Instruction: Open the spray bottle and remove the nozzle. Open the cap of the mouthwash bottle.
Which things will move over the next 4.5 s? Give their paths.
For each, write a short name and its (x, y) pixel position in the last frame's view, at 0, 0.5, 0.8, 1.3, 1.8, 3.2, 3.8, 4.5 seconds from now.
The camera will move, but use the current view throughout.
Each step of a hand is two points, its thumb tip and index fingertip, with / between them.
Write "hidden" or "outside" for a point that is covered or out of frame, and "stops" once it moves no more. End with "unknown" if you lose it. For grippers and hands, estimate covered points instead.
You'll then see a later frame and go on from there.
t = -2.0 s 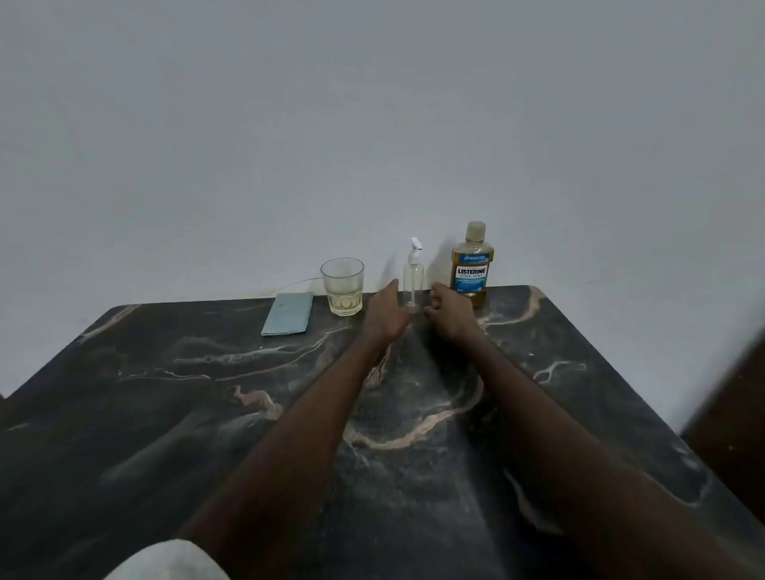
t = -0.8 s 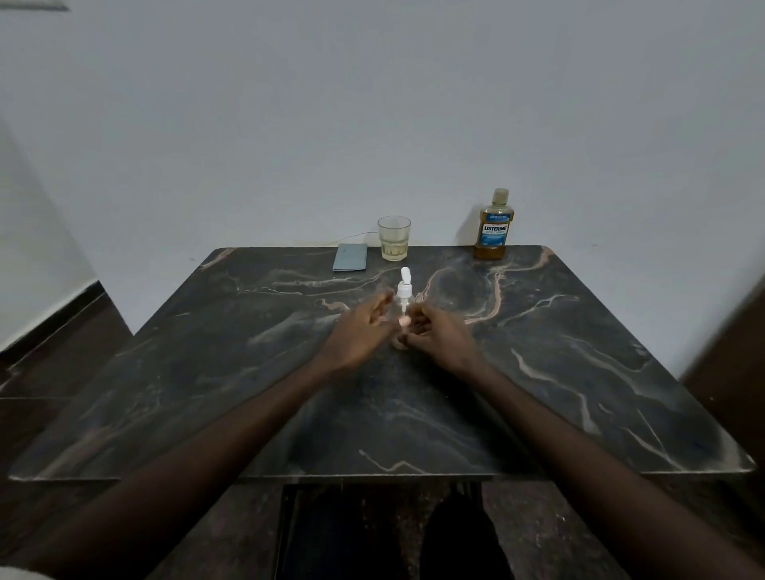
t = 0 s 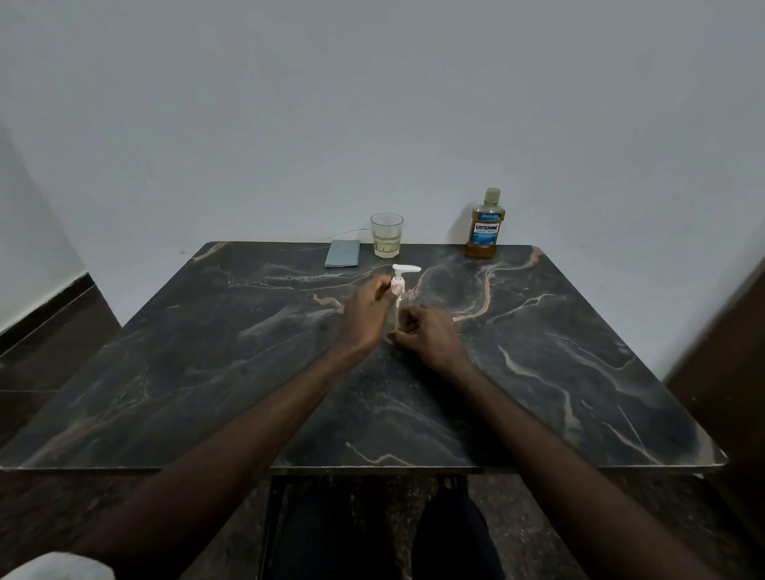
white pump nozzle with tube: (398, 283) (397, 283) (375, 216) (359, 305) stops
Listerine mouthwash bottle: (485, 230) (485, 230) (485, 230) (485, 230) (485, 230) (485, 230) (487, 228) (501, 276)
translucent mouthwash cap: (493, 195) (493, 195) (493, 195) (493, 195) (493, 195) (493, 195) (493, 195) (512, 234)
left hand: (401, 285)/(400, 290) (406, 291)/(406, 283) (388, 215)/(374, 226) (371, 300)/(344, 301) (366, 296)/(342, 310) (483, 251)/(468, 242) (476, 251)/(474, 239) (491, 296)/(493, 282)
right hand: (388, 336)/(401, 331) (389, 336)/(401, 327) (388, 336)/(400, 324) (390, 335)/(398, 319) (389, 335)/(400, 309) (515, 260)/(518, 252) (500, 250)/(495, 239) (519, 302)/(514, 278)

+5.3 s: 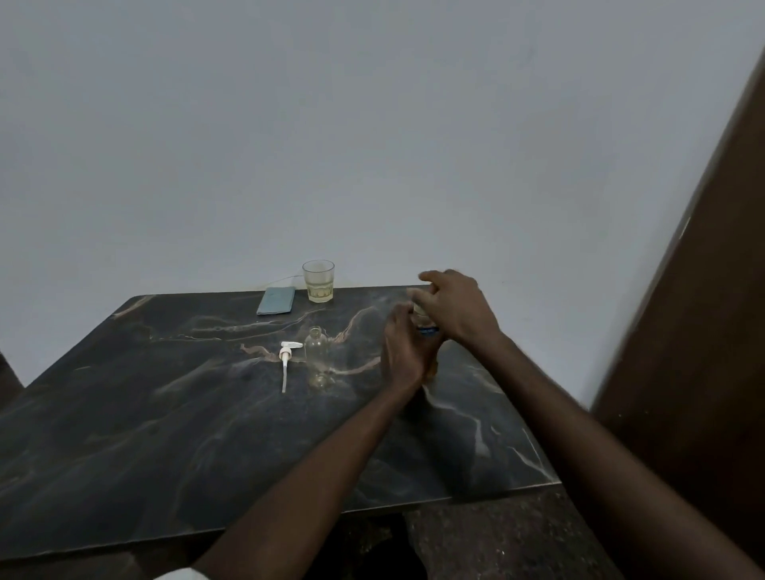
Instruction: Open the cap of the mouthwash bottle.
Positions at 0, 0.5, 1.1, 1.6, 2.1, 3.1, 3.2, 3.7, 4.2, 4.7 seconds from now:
translucent mouthwash cap: (424, 294) hidden hidden hidden (421, 297) (419, 298) (419, 298) (420, 296) (427, 293) (465, 314)
right hand: (413, 291)/(418, 283) (409, 291)/(426, 298) (404, 293)/(431, 295) (404, 297)/(422, 296) (403, 297)/(431, 287) (413, 297)/(418, 285) (419, 301)/(418, 293) (419, 309)/(410, 285) (440, 302)/(415, 291) (461, 316)/(470, 309)

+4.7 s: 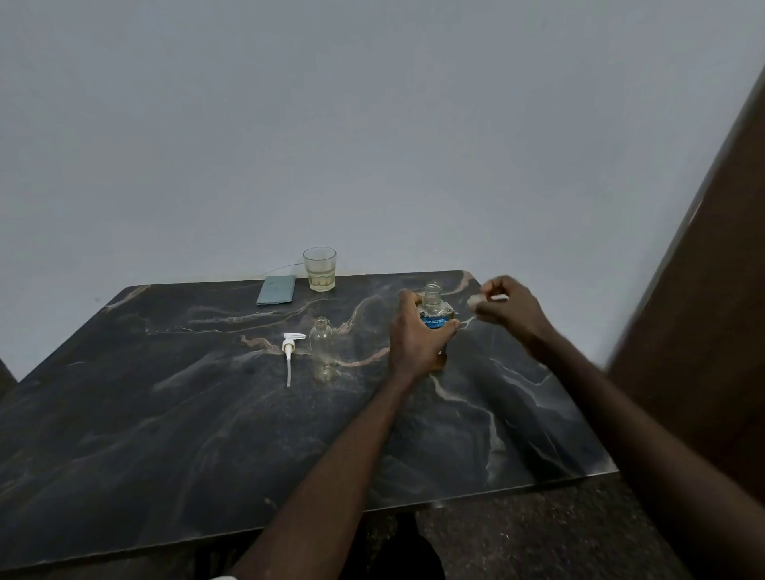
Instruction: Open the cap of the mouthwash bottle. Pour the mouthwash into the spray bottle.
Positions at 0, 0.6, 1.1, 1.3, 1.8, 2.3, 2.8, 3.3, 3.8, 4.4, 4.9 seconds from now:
small clear spray bottle: (323, 349) (323, 349) (323, 349) (323, 349) (323, 349) (323, 341) (344, 337) stops
Listerine mouthwash bottle: (436, 326) (436, 328) (435, 329) (433, 328) (431, 335) (397, 321) (379, 304) (384, 307) (386, 309) (389, 302) (390, 299)
translucent mouthwash cap: (477, 303) (480, 350) stops
left hand: (459, 320)/(424, 300) (460, 322)/(424, 301) (462, 327)/(418, 285) (454, 330)/(405, 275) (324, 348)/(302, 310) (337, 349)/(315, 323) (351, 349)/(337, 317) (351, 343)/(340, 317) stops
right hand: (473, 305)/(482, 297) (481, 343)/(487, 334) (479, 347)/(491, 311) (452, 331)/(468, 287) (436, 335)/(445, 291) (396, 324)/(402, 282) (378, 313)/(375, 274) (385, 321)/(373, 286) (387, 321)/(370, 288) (389, 313)/(366, 289) (393, 308)/(366, 286)

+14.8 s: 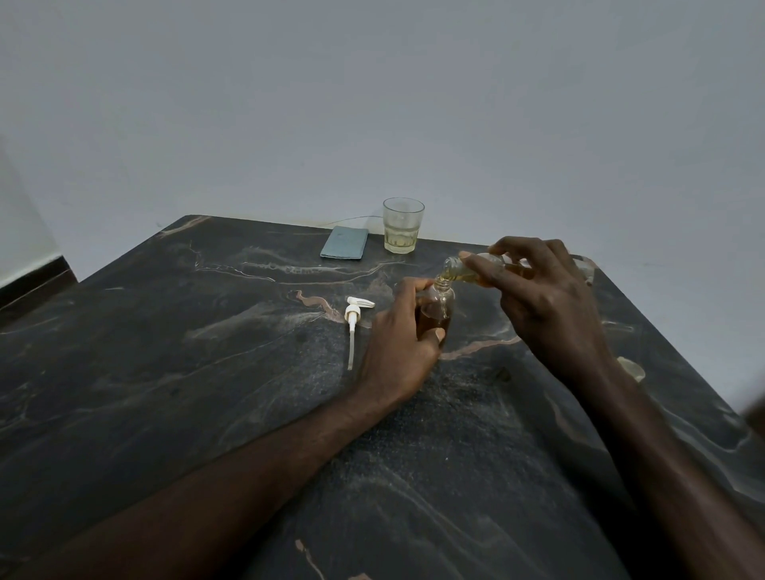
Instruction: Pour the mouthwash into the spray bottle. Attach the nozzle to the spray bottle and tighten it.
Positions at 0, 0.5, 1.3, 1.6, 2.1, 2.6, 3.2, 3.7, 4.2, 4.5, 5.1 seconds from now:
white pump nozzle with tube: (353, 316) (353, 316) (353, 316) (353, 316) (353, 316) (353, 316) (353, 316) (353, 316) (363, 303) (358, 300) (417, 180)
Listerine mouthwash bottle: (514, 268) (514, 268) (514, 267) (514, 267) (501, 278) (522, 291) (555, 323) (561, 324) stops
left hand: (437, 329)/(427, 280) (438, 330)/(427, 280) (437, 329)/(428, 279) (438, 329)/(429, 279) (437, 331)/(428, 278) (437, 334)/(424, 277) (436, 334)/(423, 277) (391, 316)/(389, 254) (374, 303)/(338, 283) (365, 304)/(348, 294) (416, 172)/(404, 164)
right hand: (517, 284)/(478, 250) (517, 286)/(479, 251) (517, 284)/(479, 250) (517, 285)/(477, 250) (501, 294)/(481, 247) (524, 293)/(544, 234) (563, 328)/(583, 274) (592, 327)/(629, 251) (431, 320)/(482, 269) (425, 327)/(451, 287) (422, 326)/(442, 295)

